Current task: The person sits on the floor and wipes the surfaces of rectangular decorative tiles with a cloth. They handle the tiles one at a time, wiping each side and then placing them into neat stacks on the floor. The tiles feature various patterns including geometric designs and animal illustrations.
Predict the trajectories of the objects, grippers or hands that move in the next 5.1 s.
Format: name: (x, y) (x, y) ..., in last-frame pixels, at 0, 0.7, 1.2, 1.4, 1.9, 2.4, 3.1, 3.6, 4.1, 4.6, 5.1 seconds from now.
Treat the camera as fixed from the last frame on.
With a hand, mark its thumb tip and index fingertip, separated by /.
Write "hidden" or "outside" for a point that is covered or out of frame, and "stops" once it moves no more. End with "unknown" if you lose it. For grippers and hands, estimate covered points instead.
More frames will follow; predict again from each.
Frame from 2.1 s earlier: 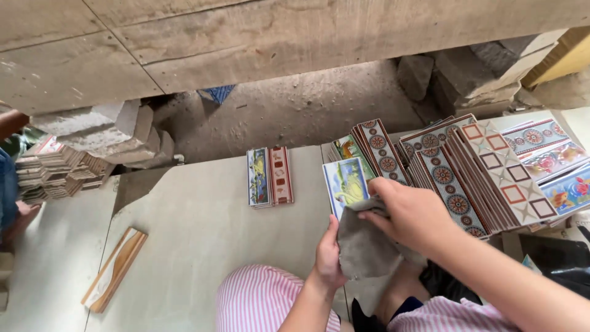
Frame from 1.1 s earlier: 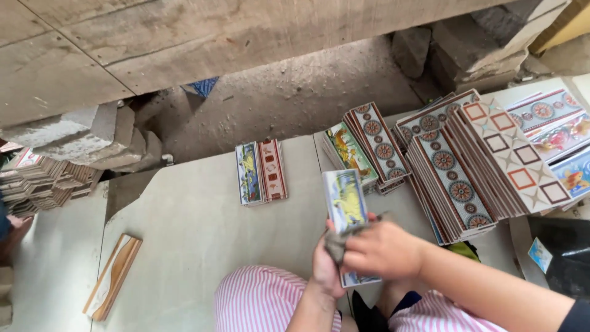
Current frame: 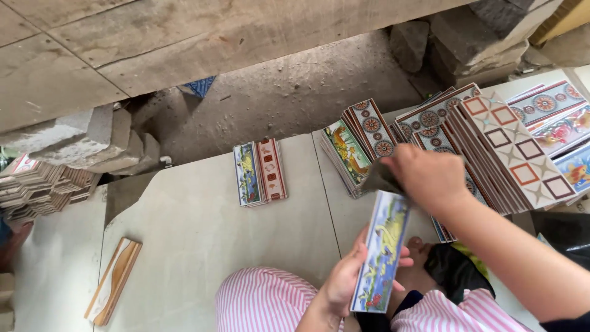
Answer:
grey wiping cloth: (379, 178) (353, 232) (394, 229) (388, 233) (401, 223) (342, 213) (283, 242) (286, 230) (329, 155) (360, 185) (390, 263)
blue swan tile: (381, 252) (339, 201) (378, 242) (368, 234) (385, 213) (317, 190) (239, 173) (239, 171) (237, 171) (239, 177) (239, 177)
green leopard tile: (348, 151) (348, 151) (348, 151) (348, 151) (348, 151) (348, 151) (348, 151) (348, 151) (340, 142) (346, 151) (349, 209)
left hand: (366, 243)/(383, 223) (321, 209)/(357, 197) (361, 234)/(372, 212) (352, 228)/(361, 209) (392, 257)/(352, 212) (315, 233)/(300, 195) (257, 188)/(230, 191) (259, 187)/(230, 188) (261, 187)/(224, 186) (283, 198)/(259, 183) (325, 237)/(324, 207)
right hand: (384, 159)/(409, 164) (343, 278)/(356, 273) (381, 175)/(381, 179) (382, 181)/(375, 181) (416, 177)/(406, 183) (338, 181)/(334, 183) (262, 231)/(271, 223) (267, 215)/(280, 205) (319, 169)/(342, 143) (339, 181)/(374, 156) (364, 253)/(384, 232)

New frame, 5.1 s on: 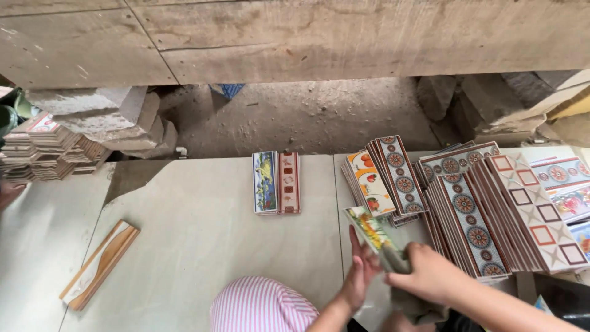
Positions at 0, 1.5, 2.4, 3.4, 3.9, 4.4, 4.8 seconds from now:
grey wiping cloth: (410, 295) (395, 266) (392, 262) (386, 209) (410, 206) (411, 193) (401, 260)
green leopard tile: (373, 235) (380, 252) (377, 253) (385, 273) (364, 247) (376, 258) (353, 234)
left hand: (355, 257)/(352, 227) (350, 245)/(383, 249) (353, 247)/(389, 255) (369, 250)/(408, 268) (343, 238)/(385, 246) (356, 244)/(397, 253) (334, 231)/(368, 233)
right hand: (386, 280)/(407, 263) (370, 306)/(373, 305) (369, 296)/(374, 297) (384, 220)/(388, 212) (410, 194)/(402, 191) (396, 193)/(413, 193) (357, 283)/(352, 275)

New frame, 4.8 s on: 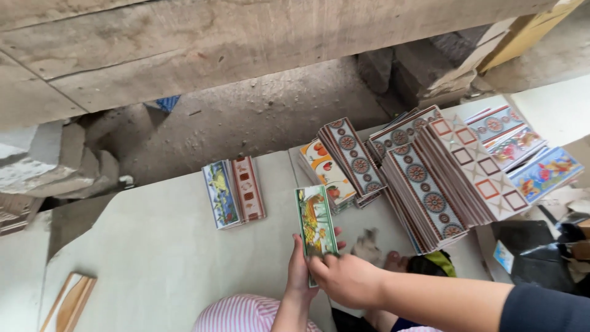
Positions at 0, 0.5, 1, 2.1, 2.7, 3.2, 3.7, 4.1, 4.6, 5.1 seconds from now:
grey wiping cloth: (365, 247) (302, 272) (253, 243) (237, 241) (277, 236) (260, 233) (253, 232) (265, 223) (281, 221) (280, 231)
green leopard tile: (317, 231) (255, 214) (223, 196) (221, 190) stops
stack of pink seashell tiles: (248, 188) (248, 188) (248, 188) (248, 188) (248, 188) (242, 181) (238, 177) (251, 179) (268, 180) (269, 181)
left hand: (295, 234)/(330, 226) (233, 214)/(250, 201) (217, 210)/(207, 207) (234, 208)/(203, 199) (234, 208)/(204, 199) (237, 205)/(204, 198) stops
right hand: (328, 282)/(321, 274) (274, 243)/(287, 249) (236, 218)/(238, 219) (231, 240)/(239, 218) (258, 208)/(269, 203) (247, 203)/(258, 204) (239, 205)/(252, 201) (252, 200)/(259, 197) (266, 197)/(279, 190) (277, 199)/(285, 190)

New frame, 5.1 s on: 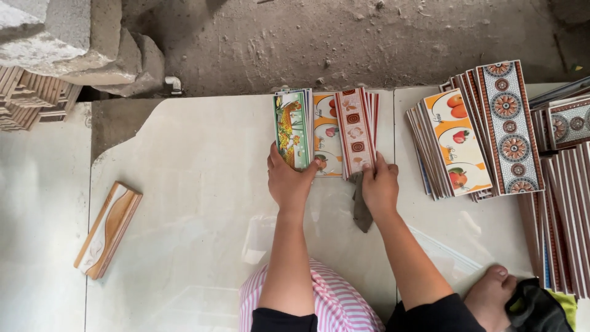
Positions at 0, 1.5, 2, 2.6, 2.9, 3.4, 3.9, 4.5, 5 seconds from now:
grey wiping cloth: (361, 207) (372, 208) (422, 203) (498, 206) (515, 330) outside (510, 304) (523, 303) outside
orange fruit tile: (457, 142) (457, 142) (450, 138) (483, 129) (457, 229) (471, 280) (477, 256) (493, 291) (498, 312)
left hand: (318, 164)/(273, 144) (367, 169)/(345, 135) (384, 192)/(377, 162) (411, 204)/(401, 176) (451, 233)/(491, 220) (444, 264)/(507, 255) (441, 261)/(510, 242) (479, 272)/(520, 281) (488, 282)/(561, 308)
right hand: (369, 166)/(380, 154) (366, 184)/(380, 162) (435, 177)/(467, 150) (486, 177)/(508, 153) (477, 298)/(501, 243) outside outside (500, 331)/(496, 329) (541, 275)/(541, 264)

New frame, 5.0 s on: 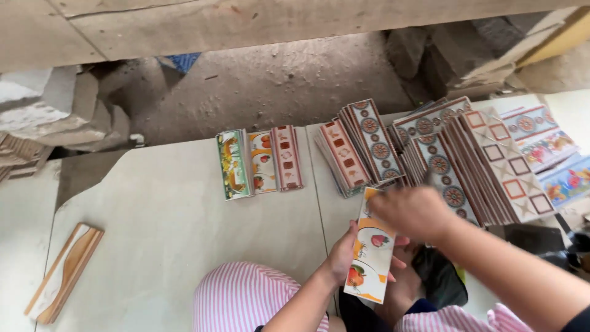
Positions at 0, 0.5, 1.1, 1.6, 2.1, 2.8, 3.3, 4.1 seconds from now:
grey wiping cloth: (406, 186) (421, 165) (357, 182) (357, 192) (370, 245) (413, 218) (397, 225) (384, 228)
orange fruit tile: (372, 245) (362, 228) (358, 221) (357, 224) (333, 204) (314, 220) (324, 232) (353, 242)
left hand: (355, 219)/(397, 226) (343, 206)/(383, 211) (339, 201)/(371, 206) (335, 207)/(364, 208) (309, 194)/(346, 185) (288, 239)/(305, 193) (298, 251)/(330, 210) (332, 262)/(364, 224)
right hand: (387, 212)/(384, 204) (378, 187)/(375, 179) (372, 201)/(361, 184) (368, 206)/(360, 201) (369, 265)/(358, 261) (387, 258)/(383, 236) (371, 282)/(358, 265) (366, 262)/(350, 251)

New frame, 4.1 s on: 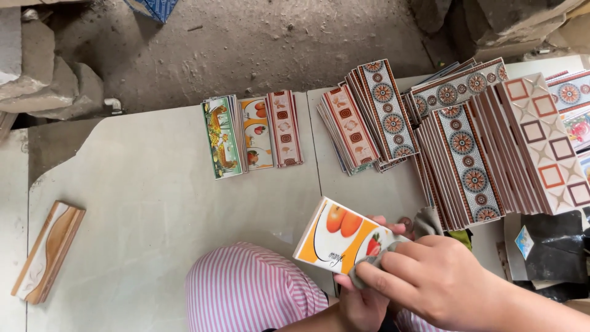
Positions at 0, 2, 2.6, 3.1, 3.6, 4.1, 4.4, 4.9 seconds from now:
grey wiping cloth: (406, 242) (441, 211) (421, 182) (326, 233) (281, 191) (268, 190) (276, 195) (292, 190)
orange fruit tile: (361, 246) (386, 240) (380, 235) (256, 172) (263, 136) (248, 128) (242, 125) (243, 125)
left hand: (338, 276)/(376, 225) outside/(409, 320) (349, 224)/(386, 209) (223, 161)/(258, 153) (225, 148)/(219, 145) (229, 150)/(231, 145) (230, 151)/(232, 146) (270, 155)/(264, 156)
right hand: (381, 285)/(360, 268) (378, 257)/(364, 241) (379, 212)/(364, 204) (289, 213)/(289, 213) (266, 163)/(269, 162) (260, 158)/(268, 163) (257, 168)/(274, 171) (280, 164)/(301, 160)

